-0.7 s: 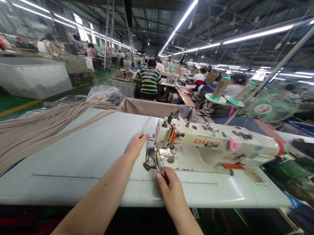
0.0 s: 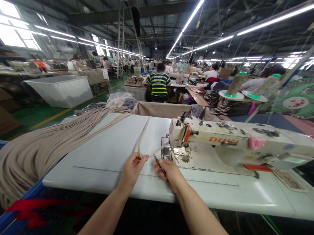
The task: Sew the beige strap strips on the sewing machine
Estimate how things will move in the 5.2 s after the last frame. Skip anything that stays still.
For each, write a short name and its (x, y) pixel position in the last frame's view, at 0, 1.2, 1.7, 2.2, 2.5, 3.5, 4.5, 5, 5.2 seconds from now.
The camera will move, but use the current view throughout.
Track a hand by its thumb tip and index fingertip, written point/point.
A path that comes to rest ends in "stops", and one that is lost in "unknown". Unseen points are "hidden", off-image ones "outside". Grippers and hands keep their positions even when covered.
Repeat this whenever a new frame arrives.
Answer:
small metal thread snips: (158, 163) (176, 174) (177, 176) (176, 175) (174, 175) (175, 177) hidden hidden hidden
beige strap strip: (141, 138) hidden hidden (94, 135) (94, 135) (94, 135) hidden hidden hidden
beige strap strip: (160, 151) (173, 157) (173, 156) (173, 156) (172, 158) (175, 166) hidden hidden hidden
right hand: (158, 157)/(154, 164) (177, 173)/(175, 162) (177, 171)/(175, 161) (178, 173)/(175, 161) (177, 175)/(175, 162) (177, 177)/(176, 163) unknown

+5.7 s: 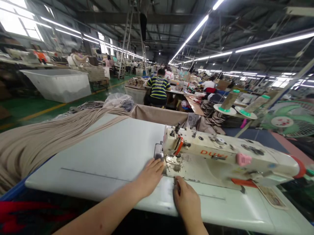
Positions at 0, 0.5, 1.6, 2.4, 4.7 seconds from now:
small metal thread snips: (177, 185) (177, 187) (177, 187) (177, 187) outside
beige strap strip: (164, 166) (163, 158) hidden (149, 138) (160, 183)
right hand: (179, 185)/(176, 177) (180, 187)/(176, 178) (179, 188)/(176, 178) (180, 189)/(176, 179) outside

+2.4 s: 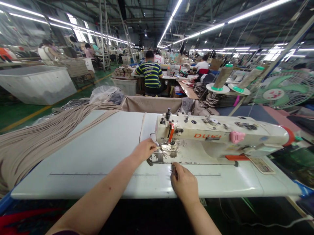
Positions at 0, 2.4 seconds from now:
small metal thread snips: (175, 172) outside
beige strap strip: (142, 129) (158, 171)
left hand: (155, 148)/(156, 150) (162, 173)/(161, 166)
right hand: (177, 173)/(173, 164) outside

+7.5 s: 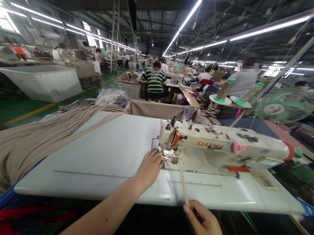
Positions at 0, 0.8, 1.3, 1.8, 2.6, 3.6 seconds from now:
small metal thread snips: hidden (168, 184) (168, 179) (168, 175) (153, 167) (157, 169)
beige strap strip: (161, 154) hidden hidden hidden (137, 133) (118, 140)
beige strap strip: (184, 188) (163, 167) (163, 165) (163, 164) (159, 158) (161, 157)
right hand: (183, 204)/(184, 214) (166, 182)/(162, 171) (166, 177)/(163, 168) (166, 174)/(164, 166) (156, 163)/(151, 168) (158, 168)/(158, 164)

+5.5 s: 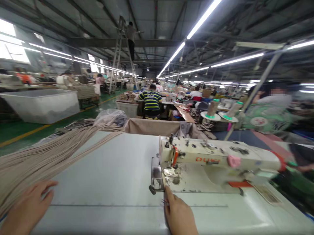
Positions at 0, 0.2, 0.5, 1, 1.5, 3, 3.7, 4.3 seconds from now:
small metal thread snips: (165, 202) (165, 204) (163, 205) (164, 206) (167, 211) (185, 200) stops
beige strap strip: (164, 180) (164, 182) (164, 185) (164, 188) (165, 192) (163, 178) (158, 158) (152, 147)
left hand: (56, 188)/(58, 186) (104, 183)/(106, 178) (156, 198)/(158, 183) (160, 200)/(162, 184) (161, 199)/(161, 183) (162, 185)/(164, 175) (159, 169)/(162, 166) (160, 168)/(161, 166)
right hand: (172, 204)/(166, 187) (169, 207)/(167, 188) (166, 209)/(167, 191) (164, 211)/(167, 195) (167, 214)/(166, 197) (188, 201)/(182, 192) stops

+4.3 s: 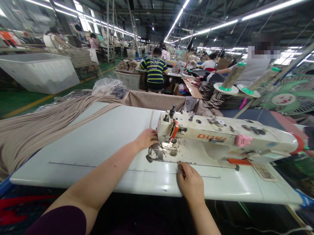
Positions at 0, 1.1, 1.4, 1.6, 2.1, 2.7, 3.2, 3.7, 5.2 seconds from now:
small metal thread snips: (181, 170) (180, 170) (180, 170) (180, 170) (181, 171) (228, 203) hidden hidden outside
beige strap strip: (152, 121) (145, 126) (144, 127) (144, 127) (149, 129) (132, 146) (135, 139) (137, 138) (155, 174)
left hand: (159, 141)/(160, 139) (156, 150)/(157, 150) (155, 149)/(157, 150) (156, 149)/(157, 151) (159, 155)/(160, 156) (162, 169)/(162, 160) (159, 168)/(161, 167) (156, 167)/(161, 165) (154, 165)/(158, 162)
right hand: (183, 170)/(180, 164) (183, 170)/(179, 164) (183, 171)/(179, 164) (183, 171)/(179, 164) (183, 174)/(178, 165) (237, 202)/(224, 199) outside unknown

